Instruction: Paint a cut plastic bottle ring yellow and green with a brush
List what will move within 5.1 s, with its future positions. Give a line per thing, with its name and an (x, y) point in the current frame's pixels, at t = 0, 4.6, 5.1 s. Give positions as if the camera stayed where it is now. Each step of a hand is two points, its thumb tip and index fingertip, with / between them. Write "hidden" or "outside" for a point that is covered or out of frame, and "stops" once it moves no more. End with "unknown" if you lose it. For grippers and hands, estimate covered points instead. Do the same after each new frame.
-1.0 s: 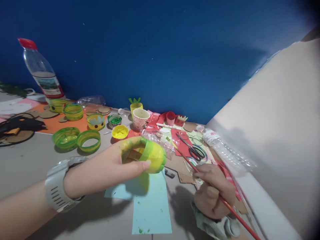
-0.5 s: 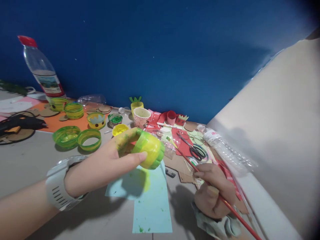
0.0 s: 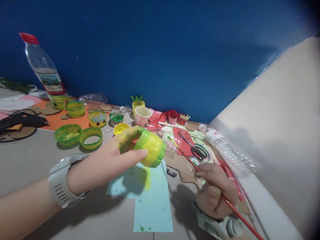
yellow and green painted plastic bottle piece: (150, 149) (115, 152) (118, 150)
left hand: (152, 146)/(151, 139) (106, 168)/(120, 147) (103, 167)/(116, 145)

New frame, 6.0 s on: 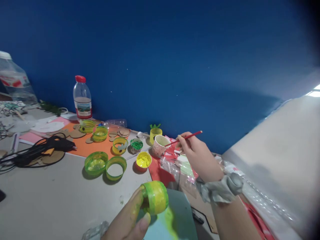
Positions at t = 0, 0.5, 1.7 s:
red-handled paintbrush: (182, 139) (194, 134) (190, 133)
left hand: (149, 217)/(157, 186) (152, 208)/(161, 188) (145, 207)/(151, 188)
right hand: (180, 135)/(179, 141) (196, 128)/(192, 133) (190, 129)/(187, 133)

